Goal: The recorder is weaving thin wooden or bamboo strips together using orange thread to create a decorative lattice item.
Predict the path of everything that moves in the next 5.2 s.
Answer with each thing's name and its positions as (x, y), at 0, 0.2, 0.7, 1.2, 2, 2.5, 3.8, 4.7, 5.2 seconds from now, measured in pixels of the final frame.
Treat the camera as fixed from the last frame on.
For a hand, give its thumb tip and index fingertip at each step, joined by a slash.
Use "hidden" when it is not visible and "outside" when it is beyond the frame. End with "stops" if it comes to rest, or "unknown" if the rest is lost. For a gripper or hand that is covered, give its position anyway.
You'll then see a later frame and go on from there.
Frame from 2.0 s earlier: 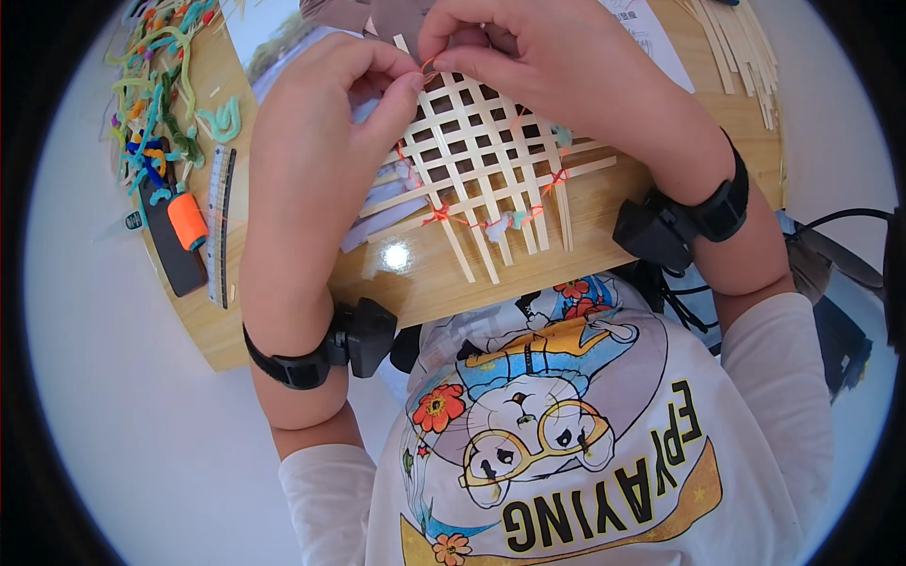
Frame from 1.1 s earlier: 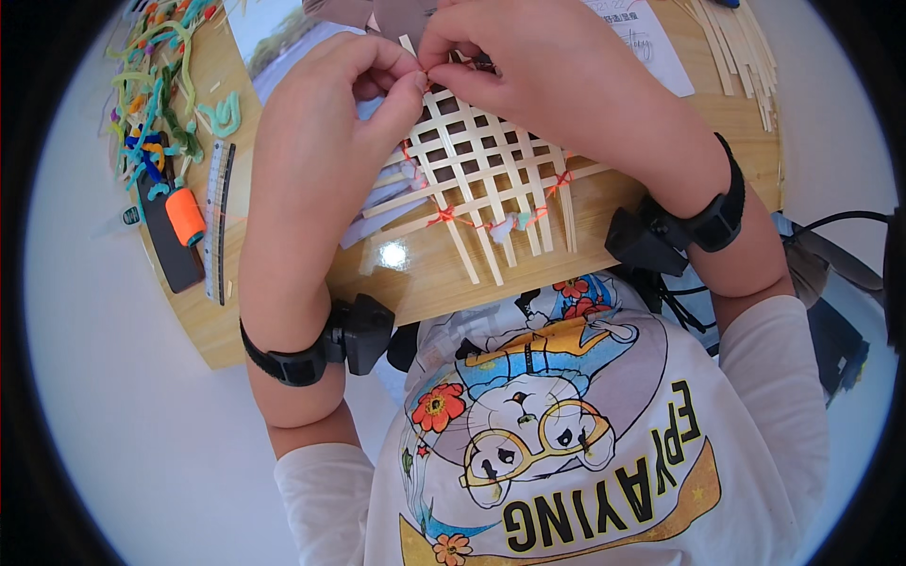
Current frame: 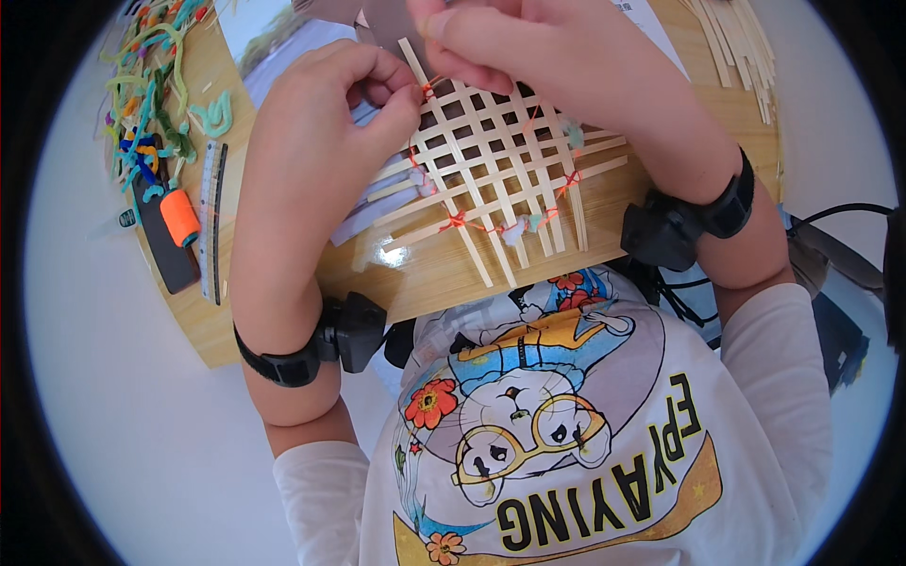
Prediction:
woven bamboo strip lattice: (491, 151) (491, 153) (491, 144) (480, 133) (496, 142) (492, 131) (485, 127) stops
orange thread strand: (430, 85) (436, 80) (439, 65) (361, 52) hidden hidden (427, 66) (428, 62) (419, 48)
left hand: (411, 98)/(397, 88) (414, 93)/(395, 86) (410, 75)/(404, 45) (395, 44)/(377, 30) (443, 88)/(461, 64) (443, 100)/(467, 78) (405, 72)/(388, 54) (415, 83)/(398, 57) (396, 60)/(379, 46)
right hand: (435, 37)/(434, 40) (437, 25)/(432, 31) (419, 12)/(411, 22) outside/(404, 6) (427, 58)/(432, 71) (448, 64)/(420, 59) (457, 64)/(401, 19) (452, 56)/(408, 15) (458, 42)/(414, 5)

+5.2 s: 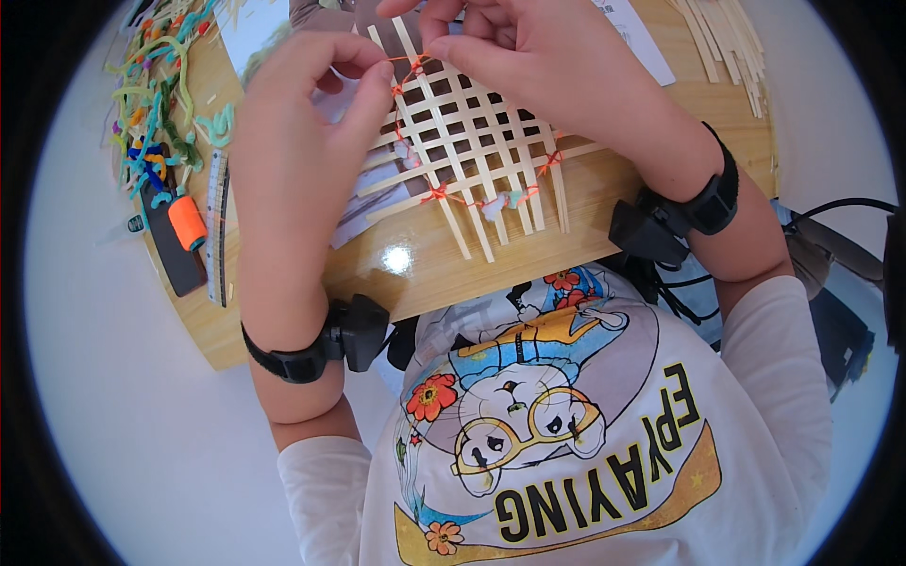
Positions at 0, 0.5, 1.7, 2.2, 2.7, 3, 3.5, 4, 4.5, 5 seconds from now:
woven bamboo strip lattice: (471, 126) (473, 125) (470, 120) (478, 112) (471, 119) (470, 122) (485, 100) (488, 105) (482, 98) (483, 97)
orange thread strand: (408, 59) (403, 52) (401, 70) (408, 62) (399, 72) (396, 75) (425, 57) (422, 53) stops
left hand: (387, 72)/(371, 59) (380, 63)/(363, 57) (385, 54)/(371, 46) (381, 52)/(368, 48) (381, 53)/(368, 48) (377, 49)/(364, 45) (406, 64)/(391, 50) (445, 89)/(446, 74) (395, 68)/(392, 56) (406, 48)/(400, 32)
right hand: (443, 53)/(401, 19) outside (518, 54)/(531, 35) (521, 6)/outside outside (479, 110)/(430, 53) (439, 15)/(439, 7) (430, 70)/(428, 60) (437, 39)/(405, 22) (438, 36)/(399, 11)

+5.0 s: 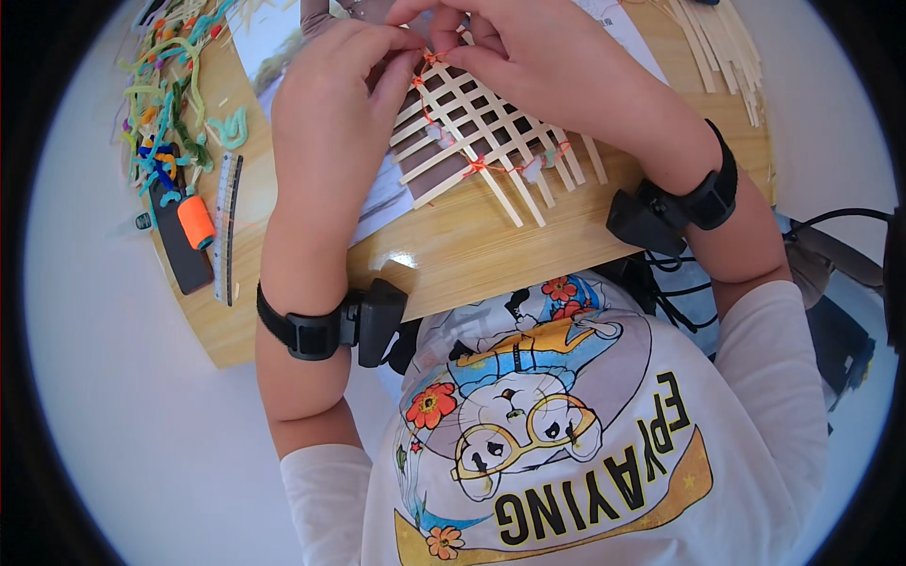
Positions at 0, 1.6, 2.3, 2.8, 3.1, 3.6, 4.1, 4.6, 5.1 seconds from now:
left hand: (414, 59)/(409, 43) (420, 68)/(408, 53) (426, 69)/(421, 54) (415, 67)/(412, 50) (456, 100)/(463, 83) (419, 73)/(405, 67) (428, 77)/(421, 58) (420, 72)/(405, 53) (398, 84)/(391, 72)
right hand: (445, 49)/(408, 23) (449, 51)/(411, 17) (454, 54)/(411, 34) (437, 38)/(424, 37) (440, 53)/(423, 54) (448, 66)/(411, 34) stops

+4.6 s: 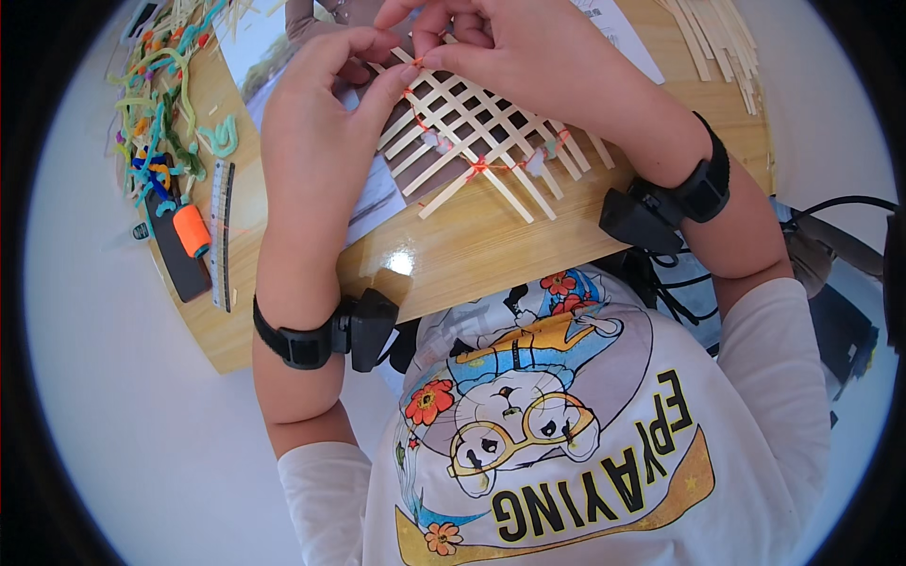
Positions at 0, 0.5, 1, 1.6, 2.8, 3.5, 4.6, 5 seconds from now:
orange thread strand: (419, 64) (412, 71) (410, 62) (413, 68) (480, 90) (423, 63) stops
left hand: (407, 71)/(392, 53) (385, 84)/(378, 72) (381, 55)/(377, 40) (392, 78)/(389, 61) (447, 91)/(451, 79) (412, 73)/(401, 63) stops
right hand: (424, 53)/(398, 25) (424, 54)/(400, 28) (424, 53)/(399, 28) (420, 54)/(397, 28) (420, 52)/(407, 52) (437, 64)/(407, 38) (436, 62)/(410, 34) (434, 60)/(409, 29)

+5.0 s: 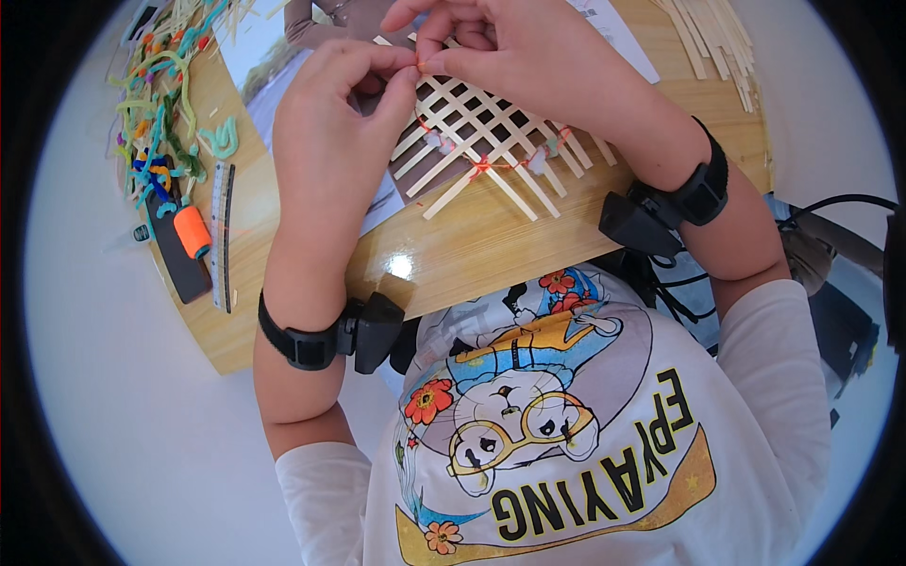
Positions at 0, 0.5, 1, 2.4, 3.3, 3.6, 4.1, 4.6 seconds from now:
woven bamboo strip lattice: (487, 108) (490, 100) (490, 101) (492, 101) (493, 101) (490, 99) (492, 101) (511, 134)
orange thread strand: (420, 65) (424, 65) (423, 65) (422, 67) (425, 63) (420, 64) (386, 52) (461, 86)
left hand: (411, 77)/(403, 63) (410, 73)/(407, 61) (412, 67)/(406, 61) (414, 70)/(404, 65) (413, 68)/(402, 66) (406, 68)/(401, 64) (361, 52)/(375, 54) (440, 98)/(444, 81)
right hand: (431, 60)/(406, 30) (436, 55)/(425, 26) (447, 64)/(448, 53) (440, 68)/(451, 52) (443, 55)/(458, 51) (437, 50)/(449, 42) (433, 28)/(438, 33) (426, 84)/(436, 102)

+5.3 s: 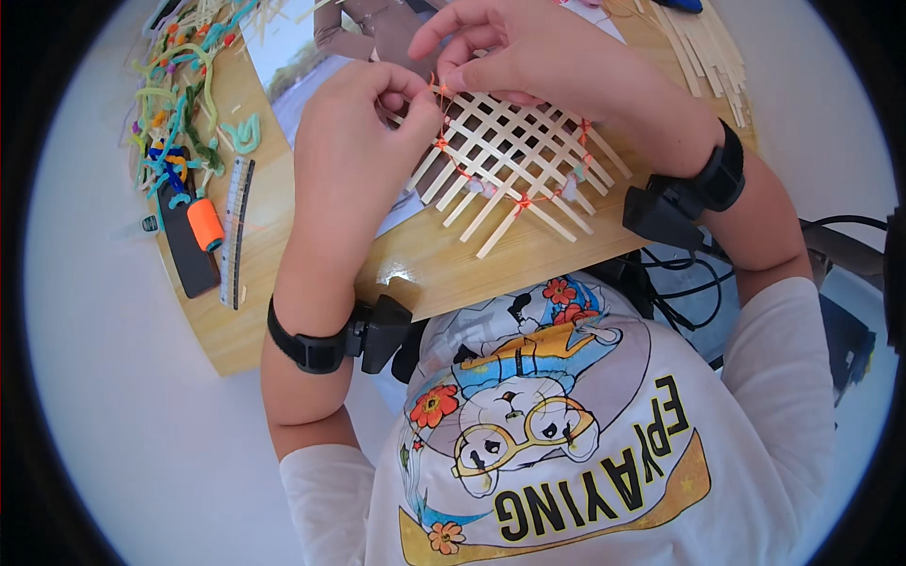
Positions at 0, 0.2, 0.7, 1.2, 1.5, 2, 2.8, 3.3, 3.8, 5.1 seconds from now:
woven bamboo strip lattice: (512, 134) (512, 138) (537, 157) (485, 56) (467, 52) (470, 61) (475, 67) (478, 72) (486, 69) (500, 79)
orange thread strand: (442, 92) (441, 103) (440, 86) (392, 13) (402, 25) (406, 34) (413, 46) (422, 39) (429, 31) (435, 30)
left hand: (425, 99)/(413, 95) (424, 111)/(409, 105) (419, 71)/(413, 58) (364, 10)/(365, 6) (392, 26)/(380, 20) (443, 59)/(434, 54) (406, 56)/(393, 58) (414, 46)/(401, 42) (426, 45)/(415, 37) (437, 49)/(426, 42)
right hand: (447, 85)/(424, 71) (452, 82)/(433, 73) (512, 72)/(495, 31) outside outside (416, 19)/(414, 27) (414, 24)/(394, 7) (430, 35)/(401, 13) (449, 25)/(418, 1) (459, 30)/(464, 22)

